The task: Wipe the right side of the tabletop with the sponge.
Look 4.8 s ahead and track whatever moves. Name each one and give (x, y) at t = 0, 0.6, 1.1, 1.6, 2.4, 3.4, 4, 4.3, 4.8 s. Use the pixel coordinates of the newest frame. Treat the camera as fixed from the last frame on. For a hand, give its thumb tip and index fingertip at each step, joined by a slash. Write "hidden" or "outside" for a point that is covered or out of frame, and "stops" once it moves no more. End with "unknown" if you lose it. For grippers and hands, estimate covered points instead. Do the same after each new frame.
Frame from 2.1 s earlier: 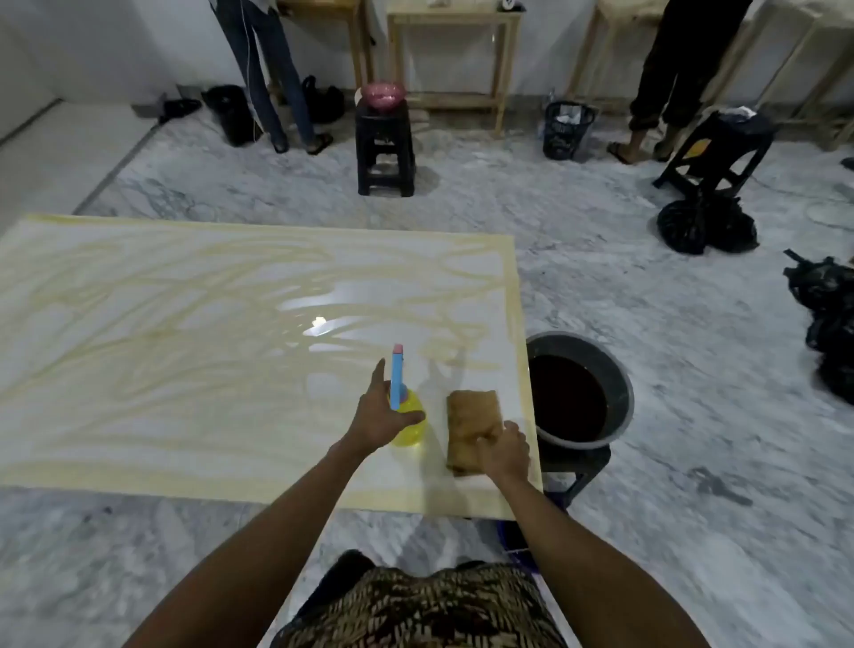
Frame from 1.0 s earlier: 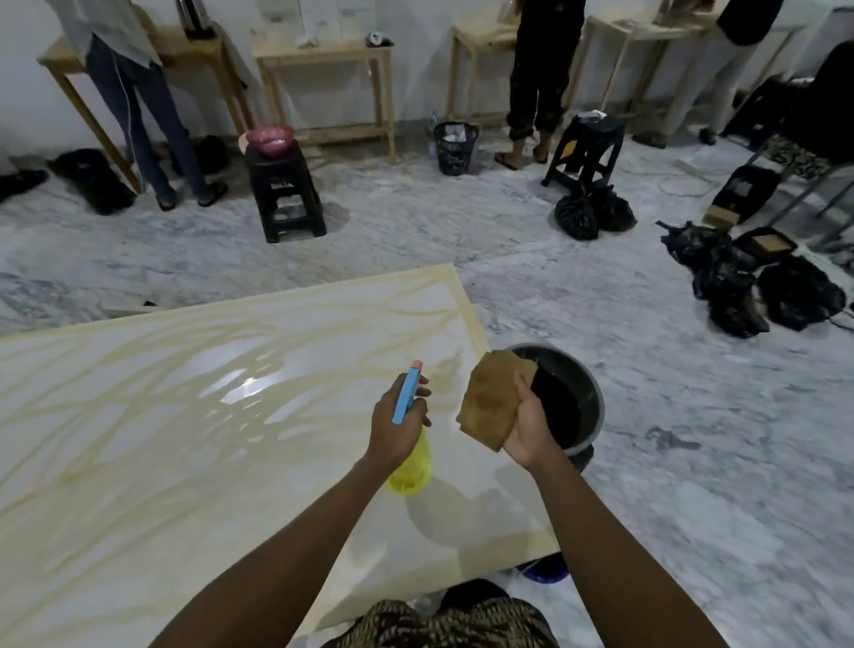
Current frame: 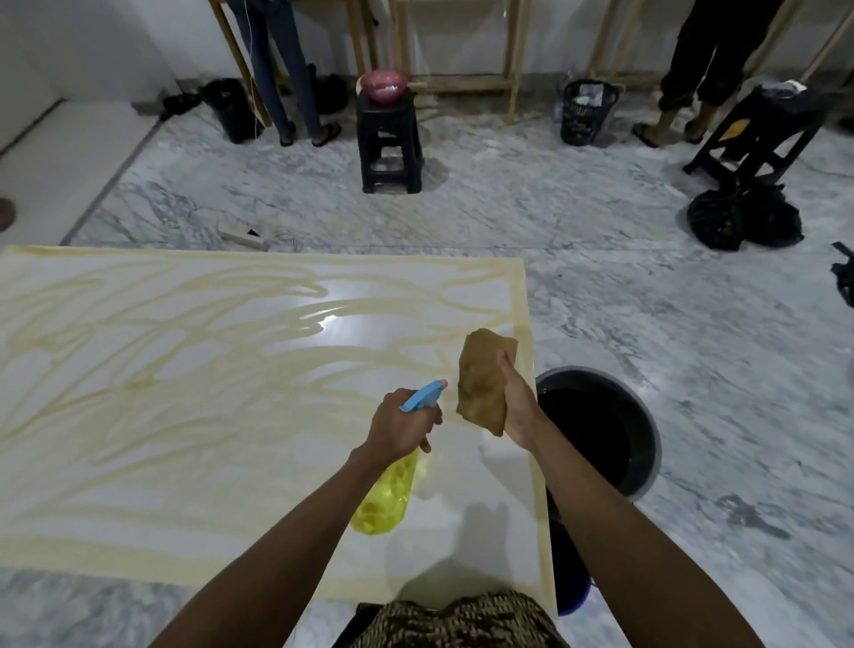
yellow spray bottle with blue trigger head: (394, 476) (417, 449) (416, 376) (401, 436) (338, 364) (299, 442) (279, 417) (224, 478) (184, 456)
brown sponge cloth: (484, 381) (492, 385) (479, 280) (473, 426) (442, 274) (401, 438) (389, 316) (359, 450) (328, 418)
left hand: (432, 408)/(446, 407) (451, 388)/(464, 382) (441, 319)/(454, 311) (432, 373)/(442, 374) (370, 311)/(386, 312) (340, 384)/(353, 384) (307, 359)/(325, 359) (268, 420)/(289, 416) (228, 399)/(261, 386)
right hand: (496, 351)/(469, 370) (496, 347)/(485, 367) (466, 288)/(466, 266) (459, 449)/(454, 415) (424, 283)/(434, 264) (407, 410)/(404, 413) (374, 337)/(381, 308) (342, 466)/(360, 443) (334, 398)/(325, 408)

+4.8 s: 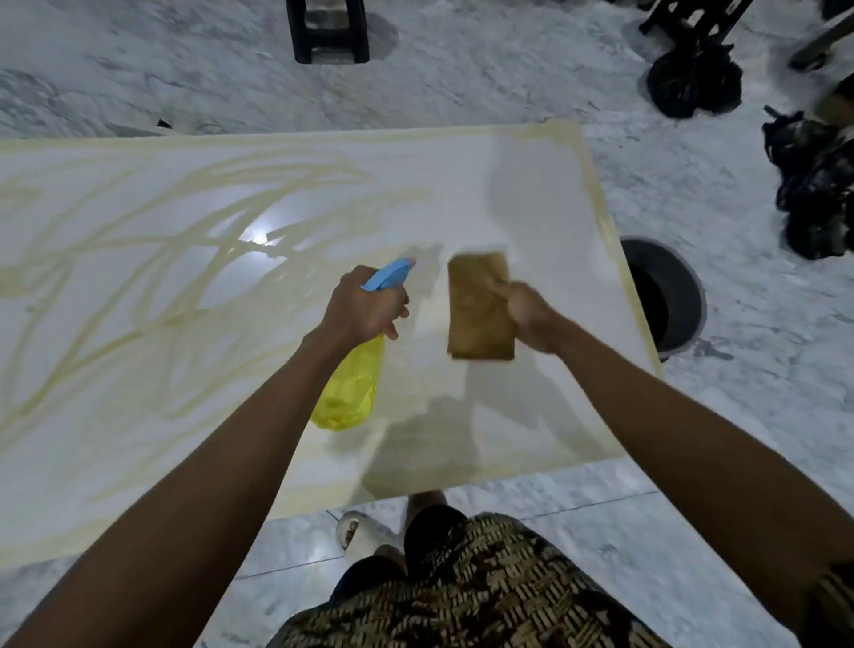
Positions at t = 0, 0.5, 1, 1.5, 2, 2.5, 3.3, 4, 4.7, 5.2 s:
yellow spray bottle with blue trigger head: (356, 369) (337, 272) (304, 396) (234, 522) (134, 562) (173, 441) (241, 292) (212, 489) (208, 288) (199, 378)
brown sponge cloth: (479, 306) (437, 160) (427, 336) (381, 413) (272, 387) (275, 303) (373, 161) (354, 450) (327, 119) (324, 277)
left hand: (396, 297)/(420, 278) (363, 203)/(375, 208) (341, 323)/(360, 321) (283, 451)/(315, 419) (172, 478)/(205, 452) (196, 347)/(220, 327) (266, 221)/(286, 211) (262, 413)/(273, 411) (236, 211)/(253, 178) (222, 302)/(249, 297)
right hand: (486, 283)/(470, 296) (413, 176)/(422, 153) (412, 368)/(406, 332) (396, 389)/(374, 390) (304, 356)/(256, 365) (303, 268)/(256, 280) (351, 177)/(363, 155) (337, 468)/(347, 441) (333, 135)/(338, 120) (304, 304)/(303, 273)

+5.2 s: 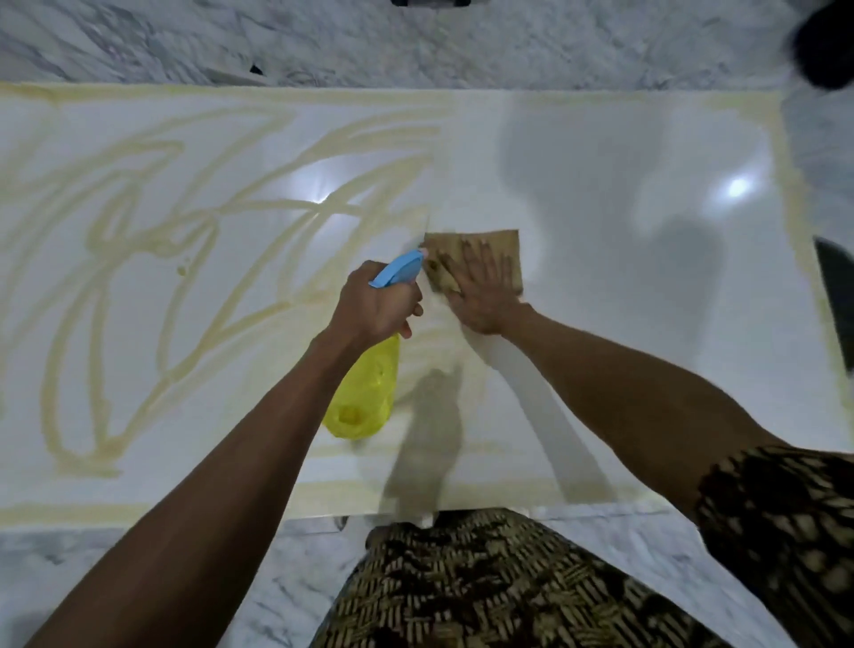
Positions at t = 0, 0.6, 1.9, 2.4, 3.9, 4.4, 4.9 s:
yellow spray bottle with blue trigger head: (371, 373) (324, 474) (285, 407) (207, 557) (206, 405) (115, 580) outside
brown sponge cloth: (472, 262) (440, 447) (426, 315) (359, 461) (361, 309) (274, 481) (119, 485)
left hand: (407, 294)/(418, 284) (386, 405)/(401, 387) (328, 333)/(347, 310) (264, 494)/(299, 453) (243, 333)/(271, 319) (166, 505)/(204, 484) (2, 558)/(38, 557)
right hand: (448, 289)/(447, 254) (417, 409)/(427, 416) (404, 346)/(406, 310) (345, 467)/(360, 453) (335, 343)/(349, 301) (268, 462)/(269, 463) (124, 463)/(105, 452)

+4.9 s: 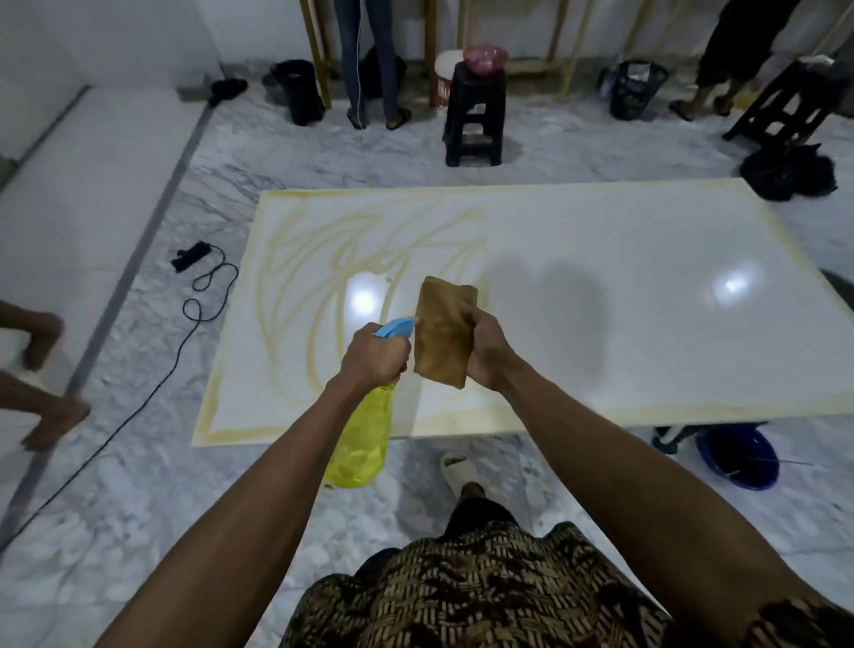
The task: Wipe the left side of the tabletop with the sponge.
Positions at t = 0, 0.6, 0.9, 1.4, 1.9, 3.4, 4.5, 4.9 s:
yellow spray bottle with blue trigger head: (367, 422) (375, 373) (402, 310) (410, 283) (388, 371) (375, 291) (350, 307) (346, 268)
brown sponge cloth: (443, 331) (434, 300) (495, 249) (489, 216) (480, 355) (452, 233) (441, 214) (430, 203)
left hand: (397, 357)/(409, 364) (407, 299)/(409, 303) (429, 255)/(438, 252) (430, 234)/(433, 236) (423, 317)/(431, 320) (394, 244)/(404, 236) (375, 254)/(386, 258) (359, 223)/(371, 205)
right hand: (460, 306)/(433, 316) (444, 272)/(417, 290) (493, 225)/(489, 242) (465, 229)/(473, 219) (463, 371)/(468, 349) (436, 243)/(440, 226) (439, 211)/(434, 227) (413, 214)/(419, 204)

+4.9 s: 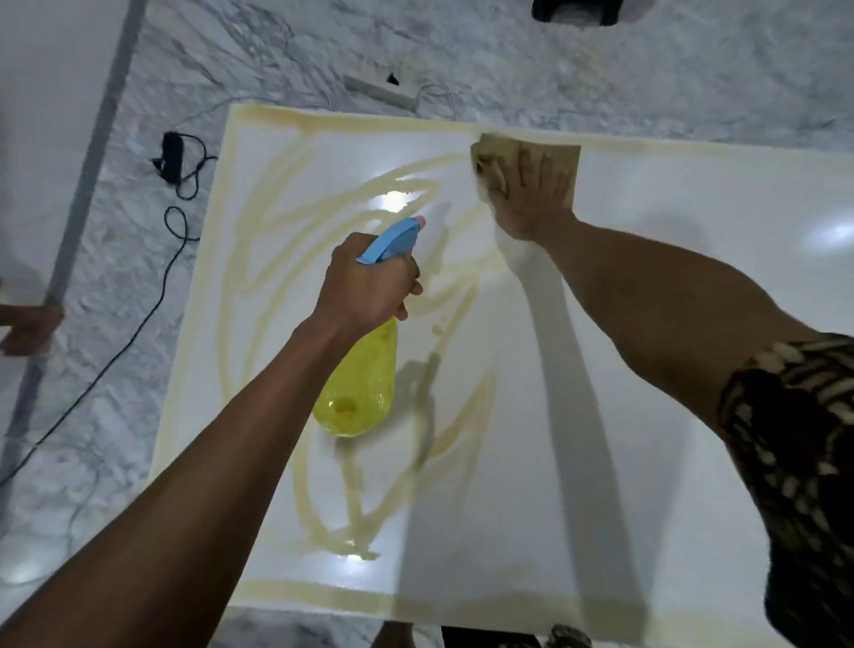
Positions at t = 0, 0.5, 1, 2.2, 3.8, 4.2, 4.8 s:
yellow spray bottle with blue trigger head: (364, 361) (302, 546) outside (235, 496) (192, 453) outside outside
brown sponge cloth: (526, 171) (471, 431) (443, 580) (423, 349) (394, 277) (335, 527) (124, 647)
left hand: (397, 263)/(425, 221) (347, 462)/(373, 421) (295, 616)/(340, 545) (277, 408)/(317, 389) (232, 360)/(267, 326) (150, 597)/(218, 526) outside
right hand: (492, 192)/(505, 165) (445, 456)/(450, 410) (446, 553)/(440, 538) (394, 374)/(409, 331) (364, 306)/(380, 270) (307, 551)/(328, 491) (121, 640)/(115, 604)

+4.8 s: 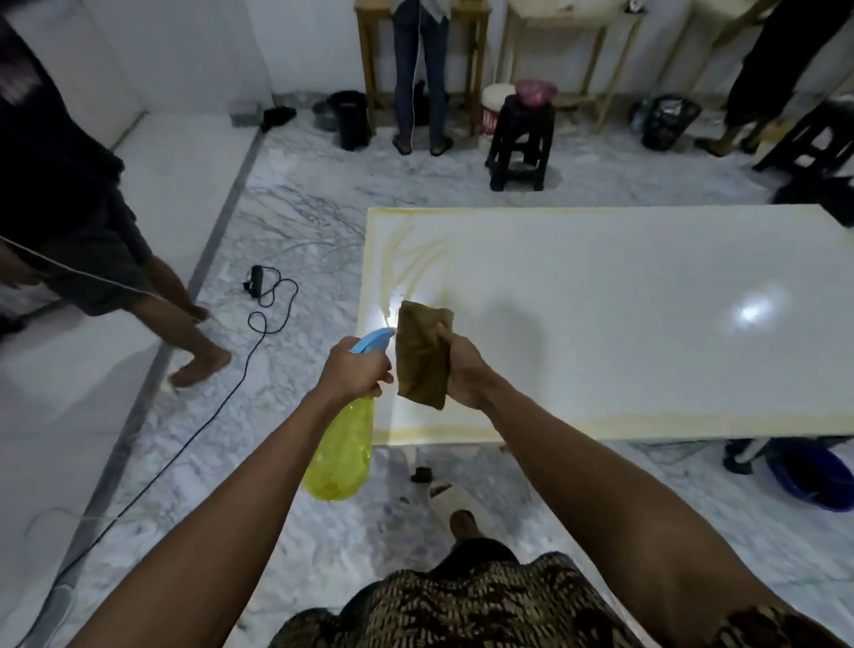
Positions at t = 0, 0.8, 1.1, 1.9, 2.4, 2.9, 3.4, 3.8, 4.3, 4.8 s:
yellow spray bottle with blue trigger head: (346, 433) (326, 373) (347, 311) (342, 313) (321, 420) (327, 334) (331, 280) (325, 331) (305, 399) (318, 295)
brown sponge cloth: (423, 354) (394, 291) (425, 273) (437, 257) (431, 408) (434, 283) (415, 222) (414, 282) (394, 395) (408, 207)
left hand: (378, 365)/(387, 363) (360, 303)/(357, 305) (375, 257)/(379, 256) (366, 272)/(370, 281) (355, 369)/(364, 367) (355, 283)/(361, 288) (346, 242)/(355, 242) (345, 288)/(352, 292) (330, 343)/(337, 350) (342, 245)/(353, 248)
right hand: (436, 326)/(412, 343) (411, 261)/(384, 278) (428, 245)/(415, 267) (421, 262)/(432, 256) (418, 416)/(426, 393) (434, 261)/(428, 280) (396, 228)/(410, 217) (397, 296)/(408, 282) (381, 385)/(393, 389) (413, 215)/(408, 210)

